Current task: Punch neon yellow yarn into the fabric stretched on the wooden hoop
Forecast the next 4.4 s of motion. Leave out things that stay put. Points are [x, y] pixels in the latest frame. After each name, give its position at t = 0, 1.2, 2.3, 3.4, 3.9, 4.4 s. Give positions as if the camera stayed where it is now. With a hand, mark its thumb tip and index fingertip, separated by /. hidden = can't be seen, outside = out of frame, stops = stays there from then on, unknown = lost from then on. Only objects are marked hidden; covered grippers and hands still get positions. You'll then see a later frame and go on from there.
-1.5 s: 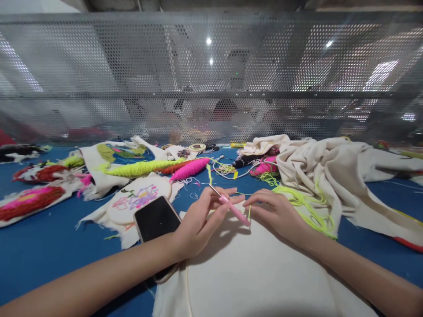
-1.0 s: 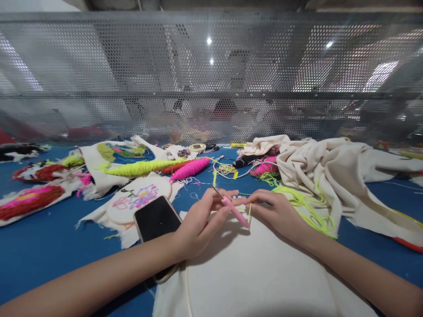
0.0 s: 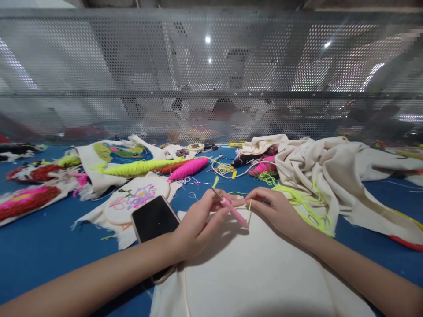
pink punch needle: [233, 210] [245, 193] [247, 192] [248, 189] [289, 160] [314, 148]
left hand: [226, 209]/[232, 203] [237, 216]/[261, 224] [218, 236]/[204, 219] [224, 212]/[210, 215] [224, 201]/[214, 201] unknown
right hand: [250, 201]/[247, 205] [244, 186]/[239, 193] [246, 180]/[249, 188] [243, 179]/[247, 189] [290, 151]/[289, 160] [309, 149]/[312, 142]

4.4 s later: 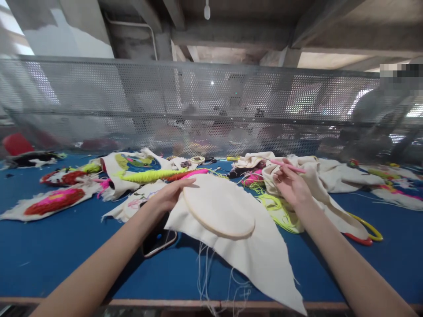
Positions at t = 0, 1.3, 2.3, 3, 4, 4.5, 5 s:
pink punch needle: [286, 165] [255, 183] [225, 191] [231, 182] [225, 193] [232, 190] [230, 190]
wooden hoop with plain cream fabric: hidden [223, 221] [229, 240] [228, 239] [226, 242] [228, 243] [229, 244]
right hand: [282, 165]/[284, 160] [246, 185]/[245, 185] [220, 199]/[229, 204] [224, 189]/[225, 193] [216, 202]/[219, 203] [222, 192]/[220, 201] [219, 192]/[217, 202]

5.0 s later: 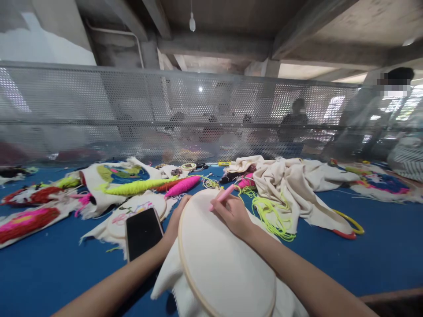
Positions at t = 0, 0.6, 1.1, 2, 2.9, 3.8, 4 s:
pink punch needle: [223, 197] [223, 199] [216, 208] [224, 196] [223, 201] [221, 207] [226, 211]
wooden hoop with plain cream fabric: [225, 255] [226, 256] [224, 255] [228, 260] [232, 270] stops
left hand: [197, 206]/[195, 205] [200, 206]/[197, 206] [191, 200]/[195, 209] [206, 229]/[202, 213] [211, 223]/[208, 220] [209, 221]/[209, 226] [211, 233]/[209, 226]
right hand: [212, 201]/[210, 210] [212, 203]/[212, 210] [208, 213]/[211, 217] [216, 201]/[217, 203] [218, 213]/[219, 211] [214, 219]/[216, 219] [217, 221]/[216, 219]

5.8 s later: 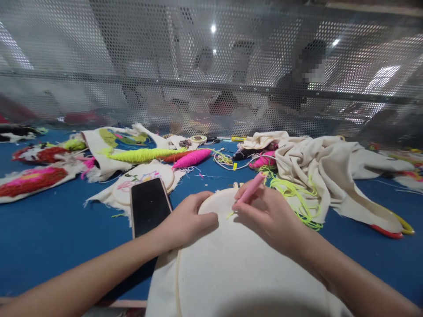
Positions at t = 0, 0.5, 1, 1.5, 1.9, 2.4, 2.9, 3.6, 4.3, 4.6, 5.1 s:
pink punch needle: [249, 191] [257, 182] [244, 196] [258, 191] [265, 197] [269, 192] [266, 190] [246, 205] [265, 181] [265, 184] [287, 192]
wooden hoop with plain cream fabric: [249, 262] [249, 261] [250, 263] [243, 254] [243, 253] [244, 254] [245, 255] [244, 255] [244, 254] [244, 254] [247, 256]
left hand: [216, 218]/[222, 211] [215, 213]/[221, 205] [216, 215]/[223, 208] [212, 203]/[221, 190] [223, 201]/[220, 195] stops
right hand: [236, 202]/[240, 204] [242, 192]/[243, 195] [234, 203]/[237, 208] [240, 199]/[239, 200] [244, 200]/[241, 205] [246, 195]/[244, 205] [245, 197]/[243, 207] [230, 211]/[240, 214] [248, 189]/[249, 203] [249, 194]/[251, 204] [261, 202]/[261, 207]

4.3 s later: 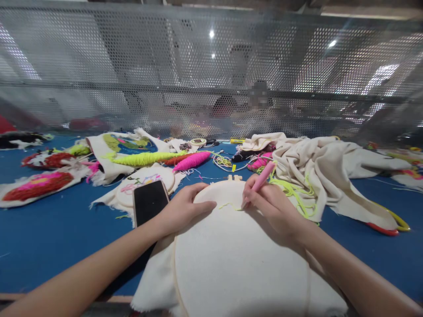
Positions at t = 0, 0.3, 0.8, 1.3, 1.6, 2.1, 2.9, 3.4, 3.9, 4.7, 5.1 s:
pink punch needle: [260, 181] [260, 185] [281, 191] [280, 191] [268, 210] [278, 186] [272, 197] [284, 182] [270, 194] [289, 187] [265, 206]
right hand: [243, 190]/[245, 203] [245, 194]/[247, 204] [256, 201]/[256, 206] [260, 199]/[259, 206] [250, 212]/[252, 218] [262, 195]/[260, 204] [255, 204]/[254, 207] [265, 191]/[262, 197] [255, 202]/[251, 204] [264, 192]/[267, 203] [253, 205]/[260, 212]

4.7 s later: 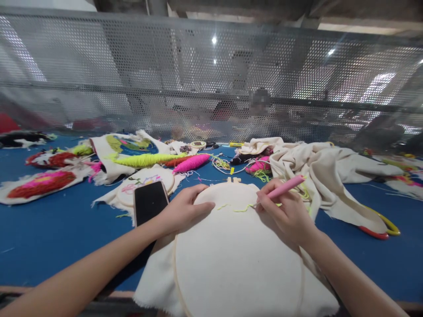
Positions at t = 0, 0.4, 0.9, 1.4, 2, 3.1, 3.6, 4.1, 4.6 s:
pink punch needle: [282, 189] [260, 207] [275, 191] [282, 189] [280, 188] [263, 204] [285, 221] [283, 215] [311, 224]
right hand: [259, 194]/[261, 205] [249, 207]/[255, 213] [255, 196]/[261, 207] [260, 194]/[262, 203] [261, 194]/[263, 205] [249, 213]/[252, 213] [267, 220]/[261, 214] [266, 218]/[261, 211] [281, 222]/[276, 214]

